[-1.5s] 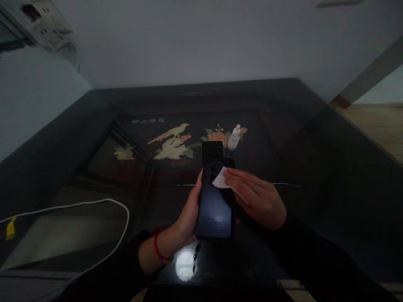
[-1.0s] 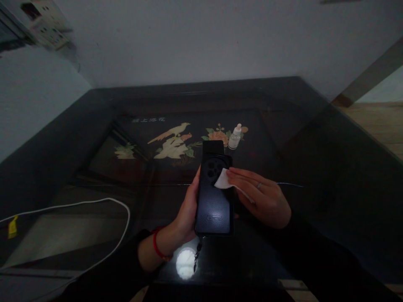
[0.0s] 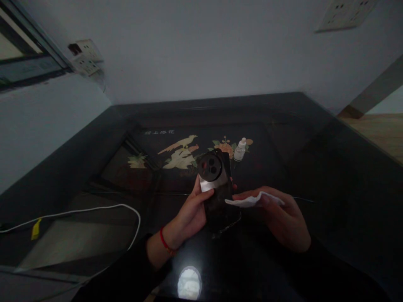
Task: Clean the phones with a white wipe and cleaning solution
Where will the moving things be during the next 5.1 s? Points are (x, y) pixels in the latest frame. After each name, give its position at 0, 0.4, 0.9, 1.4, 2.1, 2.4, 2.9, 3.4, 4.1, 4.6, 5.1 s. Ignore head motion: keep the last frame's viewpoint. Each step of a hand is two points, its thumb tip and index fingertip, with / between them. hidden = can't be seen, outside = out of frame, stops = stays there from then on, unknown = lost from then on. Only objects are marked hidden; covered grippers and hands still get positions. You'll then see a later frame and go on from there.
black phone case with lanyard: (217, 190) (214, 194) (230, 218) (230, 220) (224, 211) (221, 204) (227, 214) (219, 205) (227, 215) (226, 212) (227, 211)
white wipe: (249, 200) (246, 186) (232, 181) (227, 188) (218, 210) (239, 187) (241, 178) (232, 197) (217, 218) (221, 203) (213, 220)
left hand: (216, 190)/(213, 169) (208, 182)/(230, 184) (220, 198)/(242, 203) (223, 201)/(234, 192) (211, 191)/(240, 202) (202, 185)/(237, 193) (210, 190)/(247, 211) (204, 185)/(237, 191) (214, 193)/(237, 202) (212, 190)/(237, 196) (213, 190)/(241, 202)
right hand: (256, 196)/(242, 201) (255, 181)/(245, 183) (248, 196)/(232, 184) (244, 205)/(227, 191) (231, 225)/(217, 217) (253, 197)/(238, 188) (254, 190)/(241, 182) (244, 207)/(231, 202) (235, 227)/(220, 218) (236, 222)/(222, 210) (231, 234)/(215, 223)

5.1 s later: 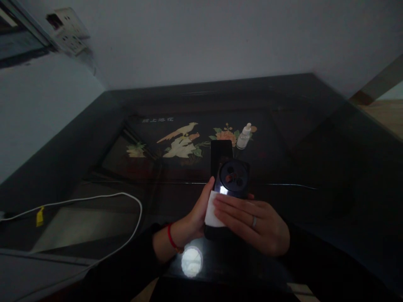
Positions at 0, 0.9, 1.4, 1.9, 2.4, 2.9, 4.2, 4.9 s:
black phone case with lanyard: (229, 200) (224, 193) (216, 188) (211, 182) (218, 188) (220, 191) (217, 190) (231, 207)
white wipe: (215, 210) (215, 218) (229, 191) (224, 230) (229, 195) (244, 178) (243, 178) (230, 168)
left hand: (215, 179)/(244, 191) (208, 173)/(243, 185) (201, 171)/(232, 172) (196, 164)/(225, 164) (203, 171)/(238, 179) (206, 172)/(236, 176) (206, 171)/(234, 176) (219, 182)/(255, 204)
right hand: (235, 223)/(218, 213) (232, 233)/(217, 223) (239, 214)/(227, 204) (241, 235)/(225, 230) (242, 209)/(228, 201) (257, 191)/(241, 181) (255, 196)/(240, 186) (247, 179)/(231, 169)

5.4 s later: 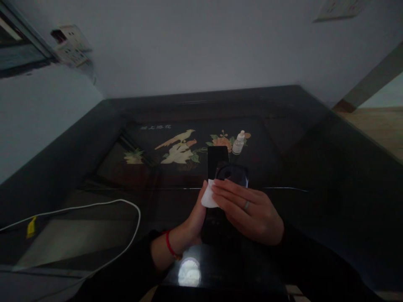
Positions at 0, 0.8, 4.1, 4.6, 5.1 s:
black phone case with lanyard: (225, 206) (214, 194) (220, 202) (222, 203) (224, 206)
white wipe: (211, 195) (232, 194) (237, 183) (236, 176) (231, 175)
left hand: (208, 184)/(232, 190) (204, 176)/(232, 184) (209, 179)/(234, 186) (208, 181)/(240, 195) unknown
right hand: (224, 206)/(212, 199) (247, 208)/(232, 199) (247, 196)/(236, 186) (246, 190)/(235, 181) (243, 190)/(230, 179)

